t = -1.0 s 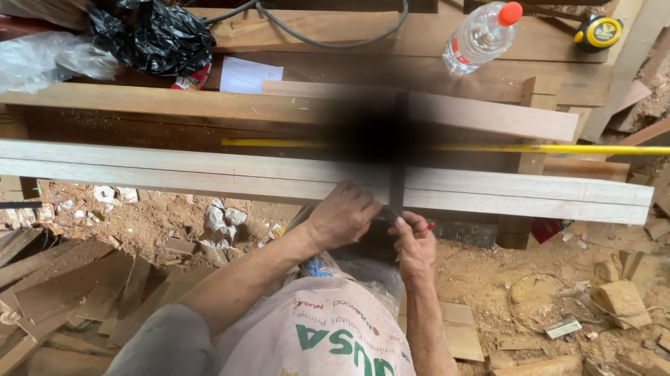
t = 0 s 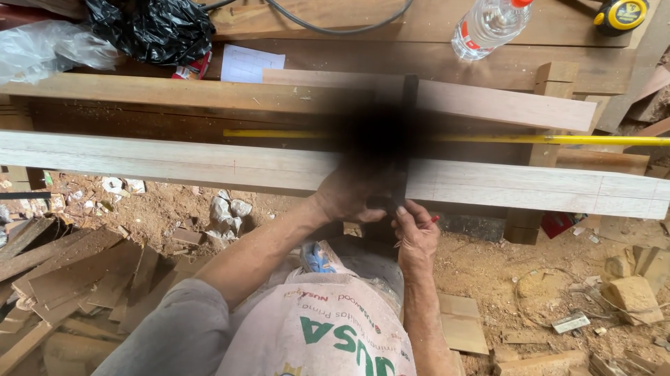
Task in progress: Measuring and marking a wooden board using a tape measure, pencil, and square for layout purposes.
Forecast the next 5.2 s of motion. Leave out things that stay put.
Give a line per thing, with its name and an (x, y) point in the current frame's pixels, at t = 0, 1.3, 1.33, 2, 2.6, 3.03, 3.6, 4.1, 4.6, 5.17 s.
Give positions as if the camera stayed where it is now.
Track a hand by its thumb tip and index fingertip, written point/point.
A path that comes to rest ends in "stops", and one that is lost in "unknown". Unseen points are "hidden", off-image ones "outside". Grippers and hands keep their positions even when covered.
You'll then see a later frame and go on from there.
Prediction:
red-tipped pencil: (425, 218) (426, 217) (426, 217) (427, 217) (425, 214) (444, 199) (438, 192) (440, 199) (438, 222) (435, 202)
left hand: (391, 214)/(391, 190) (385, 211)/(404, 174) (385, 212)/(404, 174) (382, 212)/(401, 177) (381, 211)/(403, 175) (384, 210)/(405, 172) (385, 213)/(405, 168) (386, 210)/(404, 174) (381, 207)/(401, 180) (389, 216)/(406, 173)
right hand: (400, 210)/(403, 201) (400, 209)/(404, 200) (400, 209)/(404, 200) (401, 208)/(404, 200) (409, 207)/(408, 201) (447, 185)/(433, 180) (428, 175)/(427, 171) (429, 184)/(425, 183) (429, 206)/(421, 206) (425, 183)/(420, 179)

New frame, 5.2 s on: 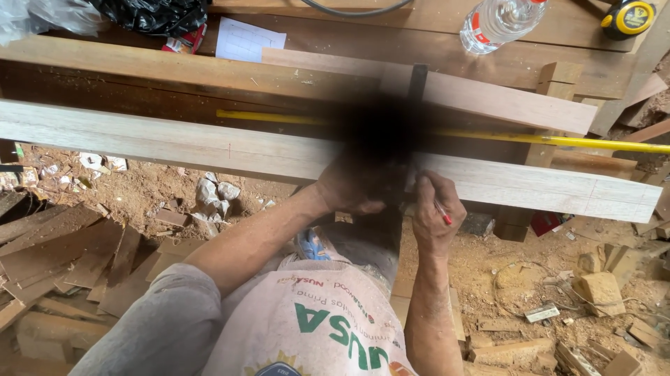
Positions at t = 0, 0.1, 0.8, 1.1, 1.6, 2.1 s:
red-tipped pencil: (434, 201) (434, 204) (430, 207) (428, 219) (437, 207) (425, 203)
left hand: (388, 213)/(408, 170) (388, 212)/(406, 172) (388, 209)/(404, 175) (386, 210)/(402, 179) (385, 207)/(396, 181) (391, 211)/(401, 179)
right hand: (426, 181)/(420, 177) (425, 187)/(418, 183) (425, 193)/(418, 190) (424, 202)/(417, 201) (432, 195)/(426, 188) (421, 188)/(414, 183)

